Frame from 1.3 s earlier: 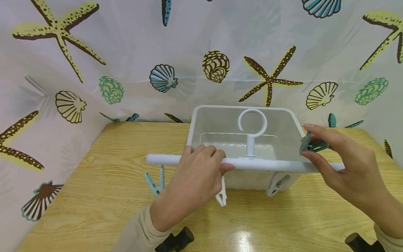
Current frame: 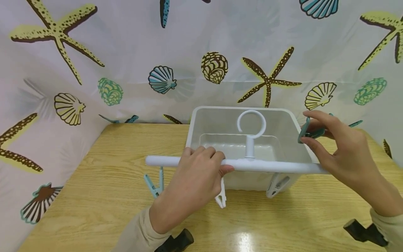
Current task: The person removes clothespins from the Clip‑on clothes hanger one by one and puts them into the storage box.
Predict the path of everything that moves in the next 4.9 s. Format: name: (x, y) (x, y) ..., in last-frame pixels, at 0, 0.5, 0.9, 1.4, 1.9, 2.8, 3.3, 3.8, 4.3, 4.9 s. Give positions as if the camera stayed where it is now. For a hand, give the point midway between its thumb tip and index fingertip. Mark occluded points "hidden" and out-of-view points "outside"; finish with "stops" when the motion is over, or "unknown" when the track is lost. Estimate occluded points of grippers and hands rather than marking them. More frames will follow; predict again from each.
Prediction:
dark teal clothespin: (309, 132) (309, 130) (306, 124) (298, 124) (271, 157) stops
gray clothespin: (276, 185) (275, 185) (275, 186) (275, 186) (276, 186) (276, 186) (277, 186) (278, 186) (278, 187) (288, 187)
right hand: (284, 127) (285, 125) (283, 121) (272, 120) (268, 133) (285, 164) (261, 195) (251, 207) (250, 193) (260, 186)

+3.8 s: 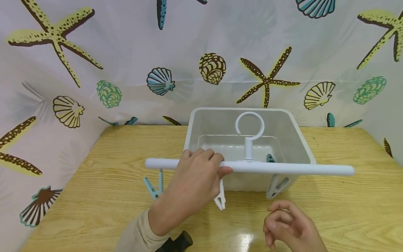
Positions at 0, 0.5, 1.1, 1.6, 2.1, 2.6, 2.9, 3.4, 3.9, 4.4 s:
gray clothespin: (276, 187) (277, 187) (286, 188) (295, 191) (297, 188) (295, 183) (296, 181) (301, 186) (299, 178) (295, 177)
white clothespin: (220, 197) (220, 198) (220, 198) (219, 200) (222, 203) (224, 203) (225, 203) (223, 203) (235, 204) (228, 198)
right hand: (250, 208) (249, 194) (259, 187) (264, 182) (273, 183) (274, 183) (276, 182) (276, 183) (278, 177) (277, 181)

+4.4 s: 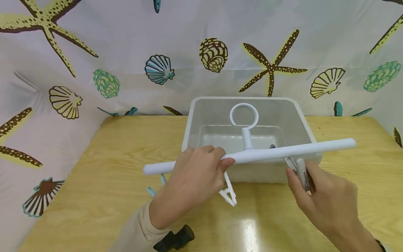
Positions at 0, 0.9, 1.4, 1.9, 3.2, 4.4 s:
gray clothespin: (299, 172) (300, 178) (308, 173) (316, 169) (320, 163) (329, 150)
right hand: (279, 175) (282, 185) (288, 182) (294, 174) (297, 163) (305, 150)

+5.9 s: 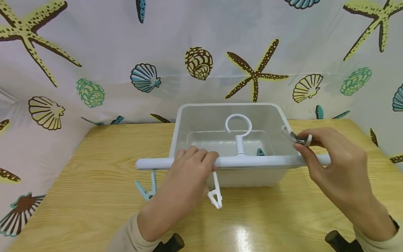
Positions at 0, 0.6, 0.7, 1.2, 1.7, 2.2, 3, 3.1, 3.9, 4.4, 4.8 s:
gray clothespin: (298, 138) (296, 137) (295, 136) (291, 134) (289, 131) (288, 128) (286, 125) (286, 124) (281, 119) (280, 119) (280, 116)
right hand: (280, 141) (277, 139) (275, 139) (272, 137) (269, 133) (269, 133) (267, 129) (267, 129) (264, 125) stops

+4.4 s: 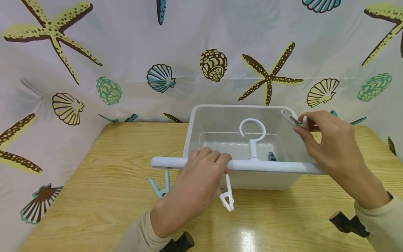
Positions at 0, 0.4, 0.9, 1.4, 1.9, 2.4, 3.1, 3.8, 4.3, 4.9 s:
white clip-on clothes hanger: (254, 165) (255, 166) (254, 166) (255, 167) (253, 163) (257, 157) (253, 156) (250, 156) (249, 159) (247, 160)
gray clothespin: (296, 122) (296, 119) (294, 118) (286, 115) hidden hidden hidden hidden hidden hidden
white clothespin: (227, 197) (228, 198) (228, 198) (228, 198) (226, 196) (227, 191) (224, 183) (215, 182) (206, 173) (203, 172)
left hand: (212, 164) (212, 164) (212, 164) (212, 164) (210, 161) (214, 153) (208, 187) (209, 168) (199, 171) (193, 170)
right hand: (279, 126) (278, 124) (276, 123) (270, 118) (269, 130) (269, 158) (270, 163) (269, 163) (267, 166) (266, 166)

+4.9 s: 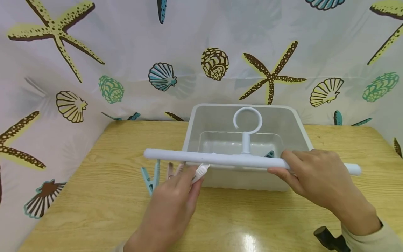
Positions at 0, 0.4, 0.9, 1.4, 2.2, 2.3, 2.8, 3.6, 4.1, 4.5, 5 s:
white clip-on clothes hanger: (246, 160) (252, 153) (249, 156) (257, 163) (256, 166) (255, 166) (255, 168) (259, 173) (264, 175) (265, 176) (268, 178)
white clothespin: (201, 172) (202, 171) (204, 165) (211, 157) (196, 144) (195, 144) (191, 138) (195, 132) (199, 124) stops
left hand: (192, 169) (189, 168) (186, 163) (193, 153) (181, 146) (180, 145) (177, 139) (180, 134) (186, 127) stops
right hand: (265, 166) (270, 162) (266, 163) (276, 167) (274, 170) (273, 170) (274, 171) (277, 176) (283, 177) (284, 178) (287, 180)

